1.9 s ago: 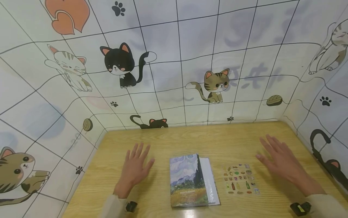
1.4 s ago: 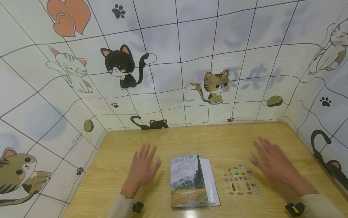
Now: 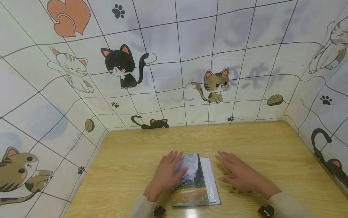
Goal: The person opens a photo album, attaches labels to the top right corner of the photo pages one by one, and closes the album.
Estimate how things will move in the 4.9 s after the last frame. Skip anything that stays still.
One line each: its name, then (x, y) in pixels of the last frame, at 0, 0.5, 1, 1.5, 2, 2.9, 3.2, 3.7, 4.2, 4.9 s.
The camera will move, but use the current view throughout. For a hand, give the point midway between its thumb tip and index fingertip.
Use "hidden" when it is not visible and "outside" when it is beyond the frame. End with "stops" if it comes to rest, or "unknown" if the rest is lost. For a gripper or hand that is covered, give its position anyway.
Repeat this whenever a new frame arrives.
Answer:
left hand: (186, 160) (193, 162) (199, 165) (207, 168) (209, 170) (204, 165) (199, 162) (186, 156) (176, 155) (163, 154)
right hand: (220, 167) (209, 176) (208, 180) stops

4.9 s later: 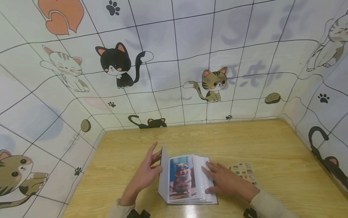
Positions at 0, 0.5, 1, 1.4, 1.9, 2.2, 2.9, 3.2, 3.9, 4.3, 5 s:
photo album with landscape cover: (187, 180) (184, 180) (182, 180) (179, 180) (178, 180) stops
left hand: (161, 154) (155, 152) (149, 153) (144, 155) (141, 156) (140, 157) (137, 162) (137, 163) (136, 163) (138, 163) (163, 164)

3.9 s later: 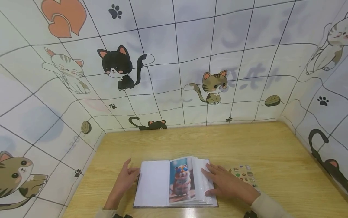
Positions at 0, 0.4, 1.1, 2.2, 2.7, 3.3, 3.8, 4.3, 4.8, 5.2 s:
clear sticker sheet: (244, 175) (244, 175) (244, 175) (244, 175) (244, 175) (244, 175) (244, 175) (244, 175) (242, 186) (242, 186)
left hand: (136, 165) (138, 165) (163, 166) (206, 183) (227, 200) (242, 209) stops
right hand: (205, 182) (205, 181) (212, 176) (236, 169) (239, 171) (240, 171) (240, 172) (240, 171) (239, 170) (239, 167)

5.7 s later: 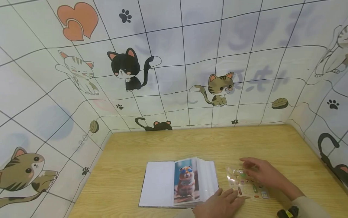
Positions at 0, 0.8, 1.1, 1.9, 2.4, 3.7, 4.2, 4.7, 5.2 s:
clear sticker sheet: (246, 183) (245, 183) (246, 182) (247, 183) (249, 183) (240, 183) (237, 183) (234, 184) (232, 184)
left hand: (247, 213) (247, 212) (248, 211) (247, 204) (239, 188) (222, 165) (221, 165) stops
right hand: (244, 165) (241, 167) (243, 167) (244, 166) (245, 164) (240, 164) (238, 165) (236, 165) (232, 164)

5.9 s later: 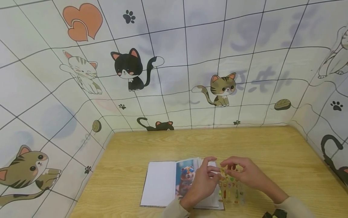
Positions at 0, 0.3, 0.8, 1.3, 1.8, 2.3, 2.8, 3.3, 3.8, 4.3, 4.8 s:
clear sticker sheet: (232, 187) (231, 187) (230, 189) (232, 189) (231, 190) (230, 193) (228, 193) (231, 193) (235, 193) (239, 194) (243, 195)
small sticker label: hidden hidden hidden hidden (224, 172) (225, 173) (225, 171) (228, 167) (230, 166) stops
left hand: (221, 167) (222, 167) (223, 168) (223, 167) (223, 167) (223, 168) (220, 168) (221, 168) (223, 170) (225, 173) (228, 175)
right hand: (225, 169) (224, 170) (224, 170) (224, 171) (224, 172) (225, 175) (227, 172) (230, 168) (232, 166) stops

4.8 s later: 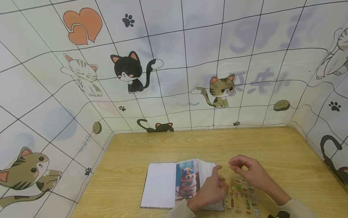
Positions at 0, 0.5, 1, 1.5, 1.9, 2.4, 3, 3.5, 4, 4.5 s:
small sticker label: (231, 166) (231, 165) (230, 165) (230, 165) (229, 165) (228, 165) (227, 166) (225, 165) (222, 165) (212, 165)
left hand: (228, 176) (230, 176) (227, 173) (217, 170) (209, 170) (203, 173) (203, 181) (204, 186) stops
right hand: (233, 166) (233, 165) (233, 165) (232, 165) (232, 165) (230, 166) (229, 166) (226, 166) (223, 166) (214, 166)

